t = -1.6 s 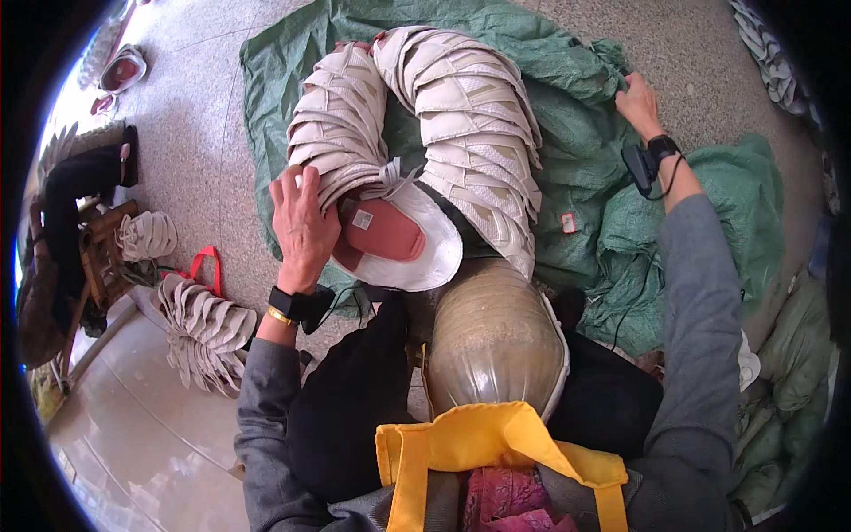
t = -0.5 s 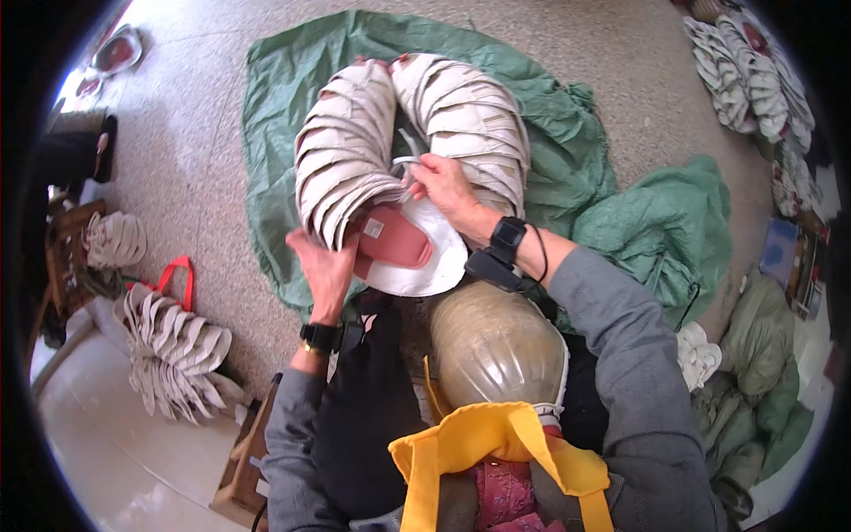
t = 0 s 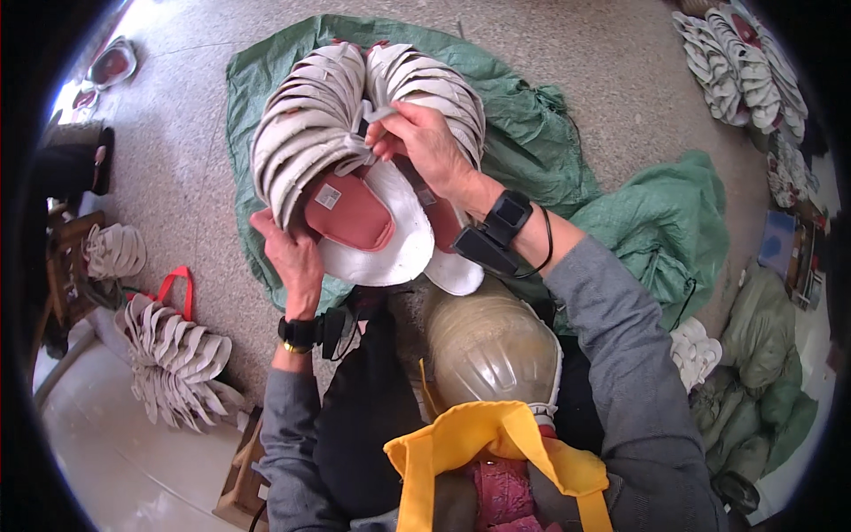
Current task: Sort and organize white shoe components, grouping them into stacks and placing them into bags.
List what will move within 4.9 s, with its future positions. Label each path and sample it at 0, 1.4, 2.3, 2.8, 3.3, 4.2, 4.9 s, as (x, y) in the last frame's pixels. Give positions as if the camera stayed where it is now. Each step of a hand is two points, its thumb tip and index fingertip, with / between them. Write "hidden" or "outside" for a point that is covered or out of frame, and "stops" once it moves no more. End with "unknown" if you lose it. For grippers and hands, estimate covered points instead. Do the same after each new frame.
long bundle of nested white shoe uppers: (316, 126) (294, 146) (299, 145) (301, 154) stops
short stack of nested white shoe uppers: (456, 140) (389, 205) stops
white tie string: (366, 126) (329, 162) (396, 190) (417, 211) (385, 230) (399, 204) hidden
left hand: (290, 212)/(277, 211) (320, 173)/(321, 183) (325, 192)/(319, 189) (351, 227)/(354, 215) (389, 268)/(385, 260) (343, 259)/(340, 230) (390, 244)/(378, 238)
right hand: (383, 113)/(370, 130) (378, 159)/(358, 135) (471, 188)/(484, 193) (491, 217)/(504, 231) (379, 206)/(381, 201) (466, 264)/(468, 270) (465, 147)/(465, 134)

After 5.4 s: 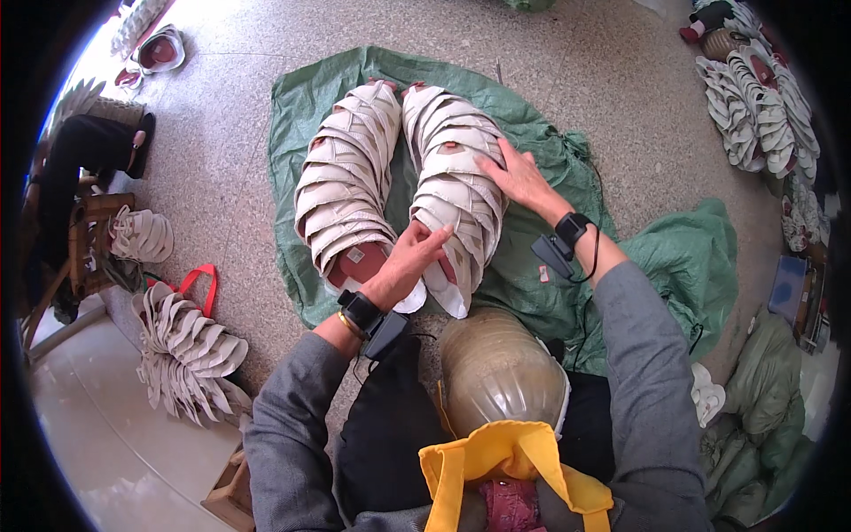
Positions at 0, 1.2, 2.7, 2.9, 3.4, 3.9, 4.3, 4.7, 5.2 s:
short stack of nested white shoe uppers: (460, 210) (554, 332) hidden hidden outside hidden outside outside outside
left hand: (447, 227)/(443, 234) (482, 271)/(490, 238) (581, 530)/(606, 477) (584, 521)/(605, 464) (607, 519)/(627, 456) (611, 518)/(632, 462) (605, 513)/(625, 454) (606, 504)/(625, 447) (603, 507)/(623, 453)
right hand: (475, 162)/(500, 137) (582, 237)/(587, 228) (642, 513)/(677, 468) (639, 524)/(669, 480) (645, 515)/(669, 469) (631, 513)/(677, 485) (653, 503)/(678, 466) (661, 497)/(683, 455) (647, 504)/(670, 462)

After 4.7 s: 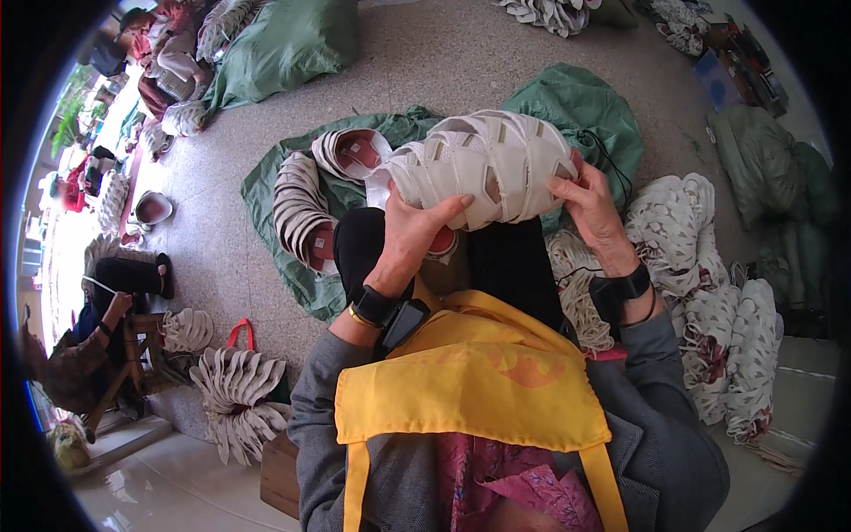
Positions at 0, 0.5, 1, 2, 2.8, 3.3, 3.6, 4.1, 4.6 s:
short stack of nested white shoe uppers: (481, 169) (475, 172) (478, 153) (443, 213) (441, 216) (440, 222) stops
left hand: (468, 198)/(443, 164) (458, 196)/(442, 166) (422, 179)/(452, 159) (433, 252)/(452, 237) (444, 262)/(452, 248) (414, 255)/(409, 259) (457, 239)/(412, 217) (461, 257)/(419, 229) (453, 250)/(414, 216)
right hand: (551, 179)/(544, 152) (540, 191)/(535, 163) (537, 177)/(532, 130) (498, 274)/(474, 236) (494, 279)/(472, 244) (496, 272)/(473, 244) (495, 276)/(474, 244) (491, 270)/(471, 250) (490, 277)/(466, 254)

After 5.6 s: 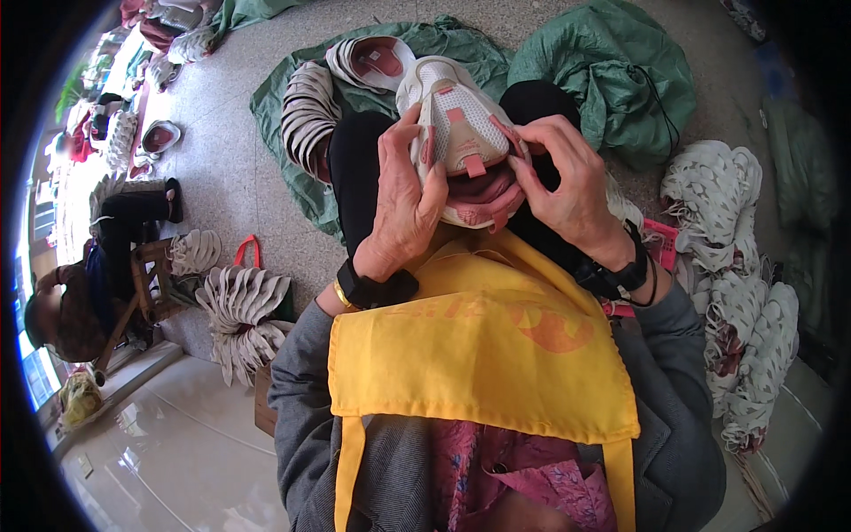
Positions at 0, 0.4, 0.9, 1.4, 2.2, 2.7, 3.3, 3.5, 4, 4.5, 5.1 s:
short stack of nested white shoe uppers: (459, 140) (466, 133) (455, 131) (453, 136) (460, 143) (450, 149) (440, 149) (447, 149) (454, 150) (453, 150) (453, 140)
white shoelace: hidden hidden hidden hidden hidden hidden (589, 213) (599, 221) (645, 158) (662, 147) (455, 102)
left hand: (437, 163)/(424, 124) (442, 159)/(427, 122) (447, 140)/(425, 103) (439, 141)/(427, 102) (404, 141)/(416, 109) (398, 139)/(403, 115) (380, 146)/(385, 127) (387, 145)/(391, 128) (400, 140)/(404, 122) (402, 143)/(408, 132) (438, 138)/(425, 106)
right hand: (520, 158)/(526, 134) (527, 150)/(529, 131) (528, 149)/(524, 131) (519, 153)/(516, 137) (502, 174)/(506, 147) (651, 233)/(654, 225) (595, 205)/(598, 215) (608, 205)/(605, 211) (669, 148)/(661, 146) (723, 67)/(704, 78) (482, 96)/(476, 95)

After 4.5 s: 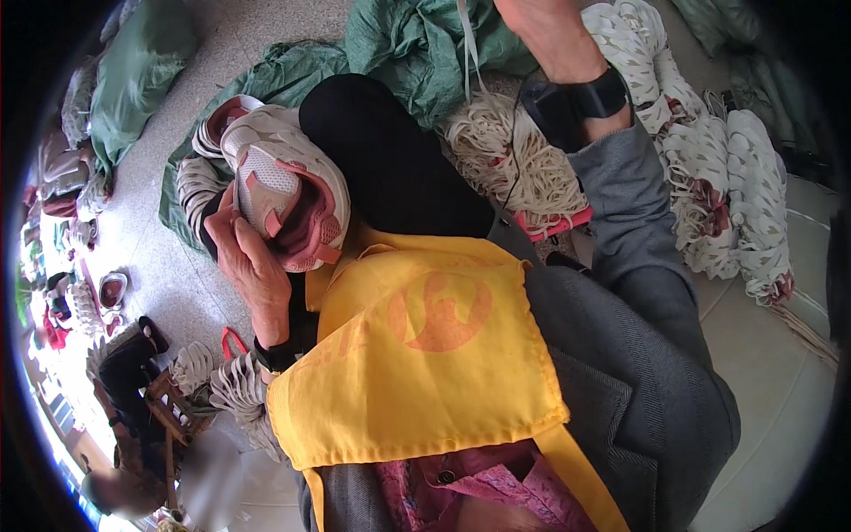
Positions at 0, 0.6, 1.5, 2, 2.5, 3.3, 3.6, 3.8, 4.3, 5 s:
short stack of nested white shoe uppers: (285, 190) (270, 188) (245, 224) (223, 247) (251, 210) (248, 191) (252, 184) (251, 193) (271, 171) (272, 172)
white shoelace: (468, 47) (251, 156) (314, 76) (383, 61) (306, 156) (319, 163) (315, 176) (303, 150) (270, 163) (275, 165)
left hand: (237, 218)/(241, 203) (258, 195)/(234, 177) (194, 201)/(231, 182) (170, 242)/(209, 234) (240, 199)/(269, 205) (295, 180)/(302, 188) (302, 179)/(308, 184) (282, 183)/(290, 190) (277, 179)/(255, 175) (288, 200)/(277, 199)
right hand: outside (266, 136)/(266, 137) outside (547, 3)/(545, 11) (463, 7)/(458, 6) (332, 148)/(337, 145) (314, 171)/(316, 168) (321, 121)/(327, 123) (287, 143)/(291, 136) (289, 160)/(289, 157)

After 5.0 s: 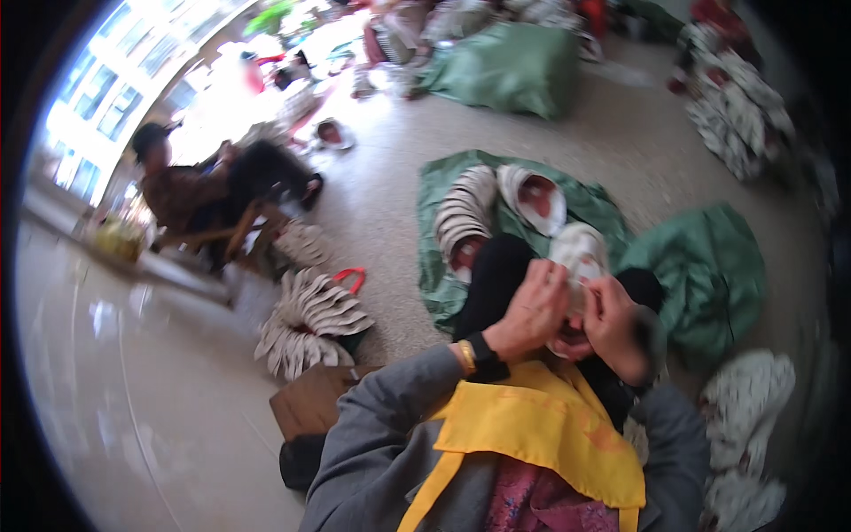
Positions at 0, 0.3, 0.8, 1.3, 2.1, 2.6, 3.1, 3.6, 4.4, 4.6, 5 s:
short stack of nested white shoe uppers: (576, 282) (578, 289) (577, 296) (583, 293) (578, 285) (579, 285) (578, 286) (579, 289) (581, 297) (573, 301) (575, 302)
white shoelace: (581, 282) (645, 321) (576, 291) (644, 317) (636, 310) (637, 312) (603, 294) (602, 301) (603, 289) (594, 284) (591, 273)
left hand: (562, 303)/(558, 294) (565, 301)/(565, 286) (557, 296)/(559, 283) (559, 298)/(559, 286) (566, 304)/(561, 293) (567, 303)/(567, 286) (600, 305)/(602, 290) (595, 306)/(591, 297) (576, 291)/(571, 277) (567, 276)/(559, 265) (579, 270)/(568, 261)
right hand: (591, 290)/(593, 290) (588, 298)/(593, 300) (592, 301)/(598, 299) (600, 296)/(605, 294) (600, 296)/(603, 294) (602, 296)/(605, 294) (603, 297)/(607, 294) (614, 306)/(617, 301) (610, 294)/(611, 292) (606, 290)/(609, 289) (599, 277)/(602, 278)

